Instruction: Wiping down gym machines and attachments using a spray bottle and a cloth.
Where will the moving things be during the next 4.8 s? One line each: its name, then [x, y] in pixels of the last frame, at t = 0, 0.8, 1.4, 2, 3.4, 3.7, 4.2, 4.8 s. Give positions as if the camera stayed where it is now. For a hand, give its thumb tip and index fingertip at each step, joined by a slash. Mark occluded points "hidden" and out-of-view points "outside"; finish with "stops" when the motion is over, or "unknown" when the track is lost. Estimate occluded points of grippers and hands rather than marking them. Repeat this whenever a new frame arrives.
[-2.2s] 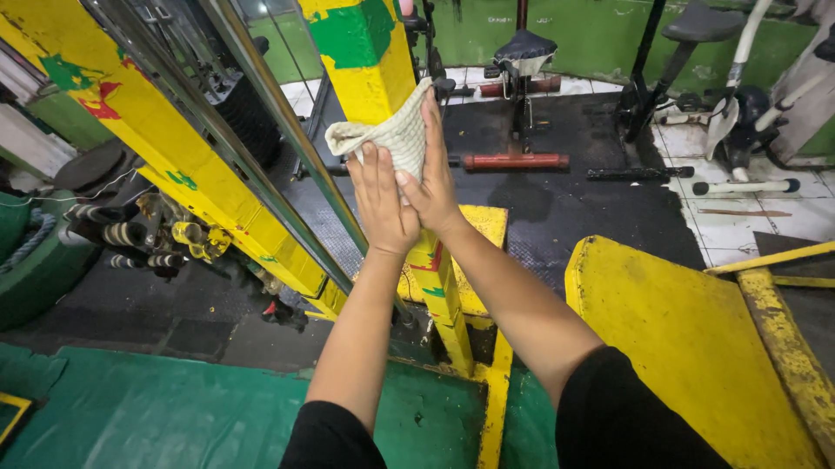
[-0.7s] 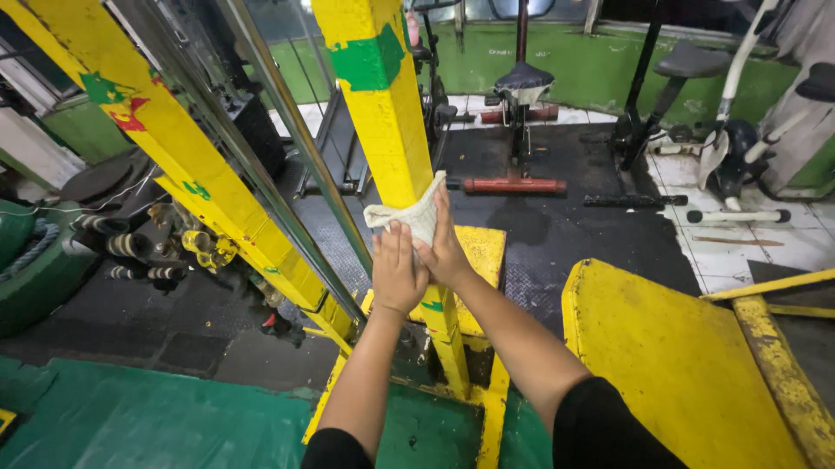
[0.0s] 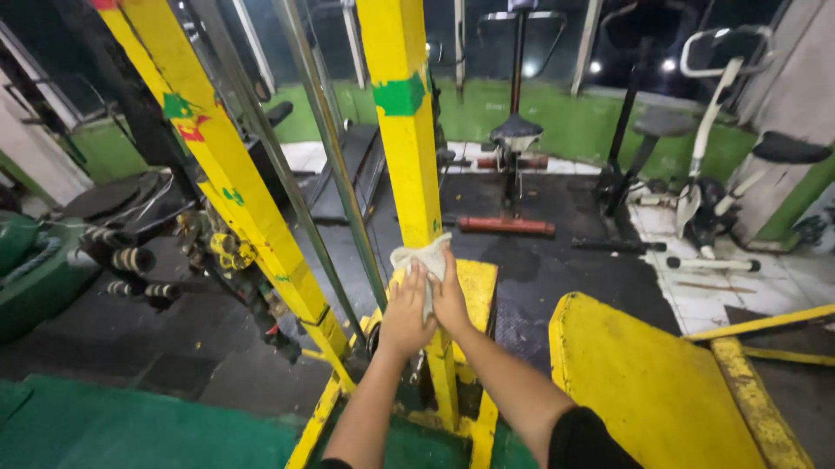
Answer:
off-white knitted cloth: [423, 262] outside outside outside outside [403, 18] [411, 70] [411, 108]
left hand: [432, 317]/[420, 268] outside outside outside outside [404, 36]/outside [411, 99]/[382, 41] [431, 160]/[391, 108]
right hand: [432, 276]/[445, 247] outside outside outside outside outside [411, 55]/[424, 24] [420, 125]/[450, 81]

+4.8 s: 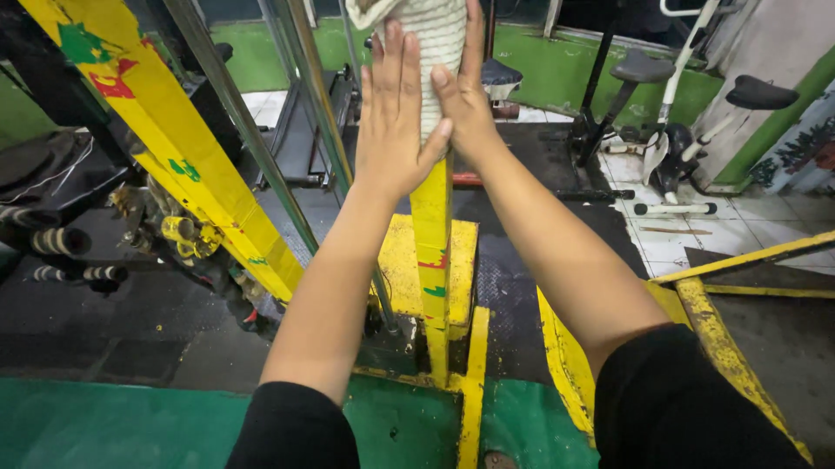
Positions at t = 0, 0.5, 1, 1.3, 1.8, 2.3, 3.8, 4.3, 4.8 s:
off-white knitted cloth: [424, 46] [430, 120] [435, 200] [436, 242] [429, 361] outside hidden hidden hidden
left hand: [451, 117]/[403, 45] [471, 208]/[415, 130] [461, 262]/[423, 209] [456, 289]/[425, 246] [430, 365]/[419, 345] outside unknown
right hand: [436, 70]/[471, 8] [430, 168]/[465, 91] [432, 227]/[462, 175] [434, 260]/[460, 219] [436, 361]/[438, 338] outside/[337, 466] unknown

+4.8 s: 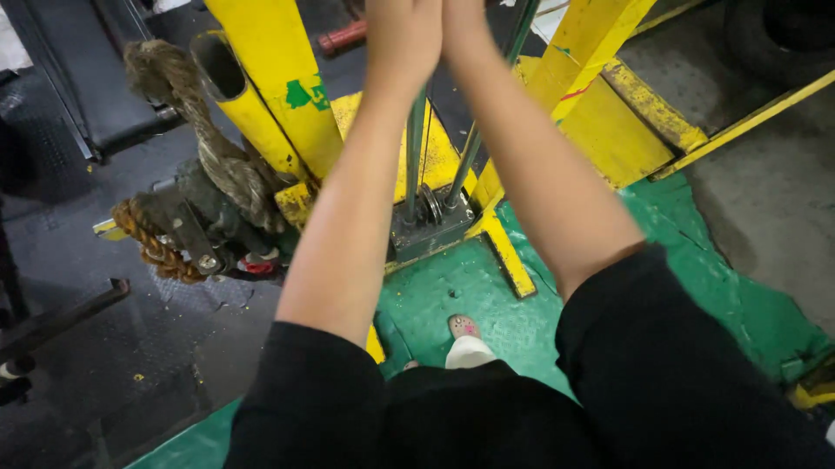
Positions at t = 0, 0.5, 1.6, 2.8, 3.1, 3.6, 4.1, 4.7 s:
off-white knitted cloth: hidden [414, 41] hidden hidden [489, 81] [488, 247] [371, 137] hidden
left hand: outside [412, 91]/[393, 51] unknown
right hand: [426, 19]/outside [396, 91]/[439, 43] unknown

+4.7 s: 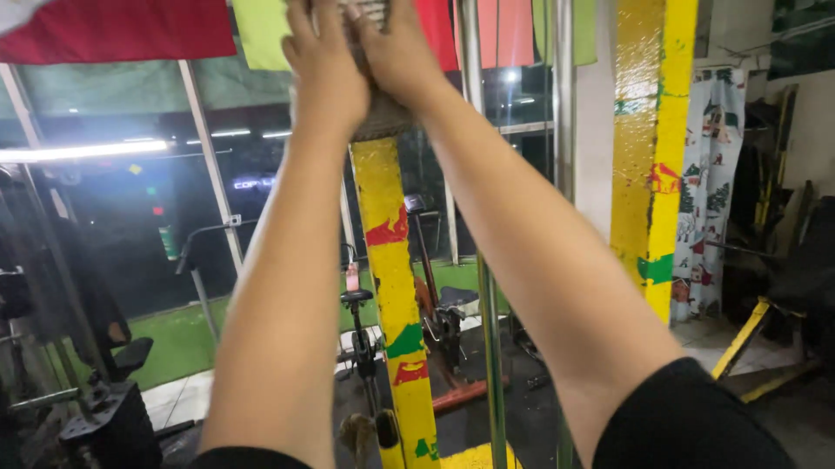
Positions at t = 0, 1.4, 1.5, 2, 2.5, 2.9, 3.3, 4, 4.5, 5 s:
off-white knitted cloth: [368, 46] [401, 264] [399, 279] [401, 344] [437, 423] outside outside outside outside outside
left hand: [360, 55]/outside [403, 263]/[392, 245] [405, 295]/[382, 262] [420, 389]/[402, 354] outside/[437, 442] outside outside outside outside outside

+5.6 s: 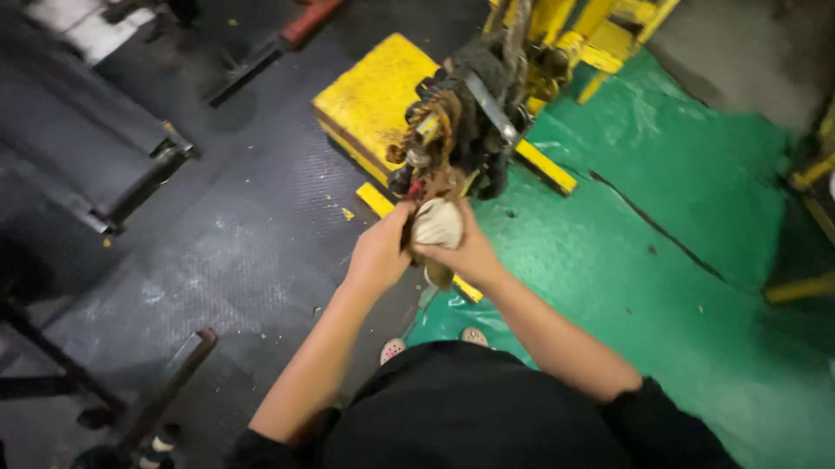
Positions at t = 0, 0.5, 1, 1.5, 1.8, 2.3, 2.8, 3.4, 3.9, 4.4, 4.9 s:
off-white knitted cloth: [438, 234] [444, 261] [429, 252] [492, 252] [458, 259] [434, 263] [444, 245] [463, 235] [468, 235] [385, 269] [241, 328]
brown knotted rope loop: [415, 228] [415, 260] [403, 287] [426, 256] [430, 267] [412, 276] [405, 265] [416, 258] [409, 249] [358, 297] [187, 333]
left hand: [412, 241]/[410, 210] [417, 277]/[405, 258] [413, 265]/[418, 273] [417, 261]/[428, 260] [436, 254]/[438, 263] [419, 261]/[419, 269] [400, 262]/[405, 263] [401, 269]/[409, 264] [393, 263]/[400, 253] [368, 311]/[361, 310] [218, 352]/[212, 345]
right hand: [423, 248]/[443, 201] [435, 240]/[433, 239] [420, 241]/[418, 222] [484, 246]/[493, 227] [462, 276]/[449, 244] [445, 280]/[441, 248] [454, 264]/[445, 237] [465, 252]/[465, 227] [465, 240]/[469, 207] [377, 261]/[363, 248] [242, 329]/[223, 312]

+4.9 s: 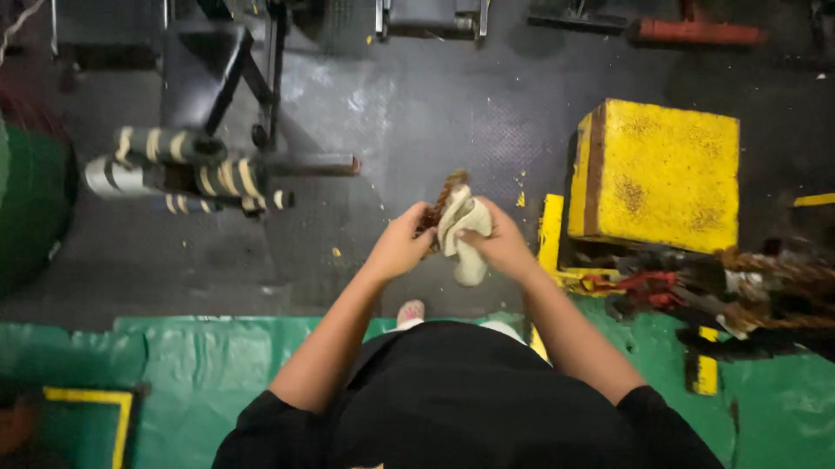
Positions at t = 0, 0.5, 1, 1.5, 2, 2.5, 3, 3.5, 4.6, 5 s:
off-white knitted cloth: [463, 231] [464, 154] outside outside [363, 4] [307, 70] [297, 74] [332, 68] [376, 126] [435, 150]
brown knotted rope loop: [444, 199] [448, 75] outside outside outside [232, 60] [227, 39] outside [169, 66] [169, 66]
left hand: [436, 230]/[436, 219] [439, 132]/[440, 124] outside outside [326, 10]/[321, 11] [276, 89]/[271, 94] [285, 88]/[264, 82] [309, 53]/[307, 49] [366, 116]/[362, 113] [437, 141]/[434, 141]
right hand: [464, 233]/[465, 207] [460, 155]/[456, 126] [446, 0]/outside outside [383, 15]/outside [306, 77]/[276, 61] [286, 76]/[273, 56] [320, 61]/[315, 46] [368, 119]/[378, 108] [422, 153]/[446, 140]

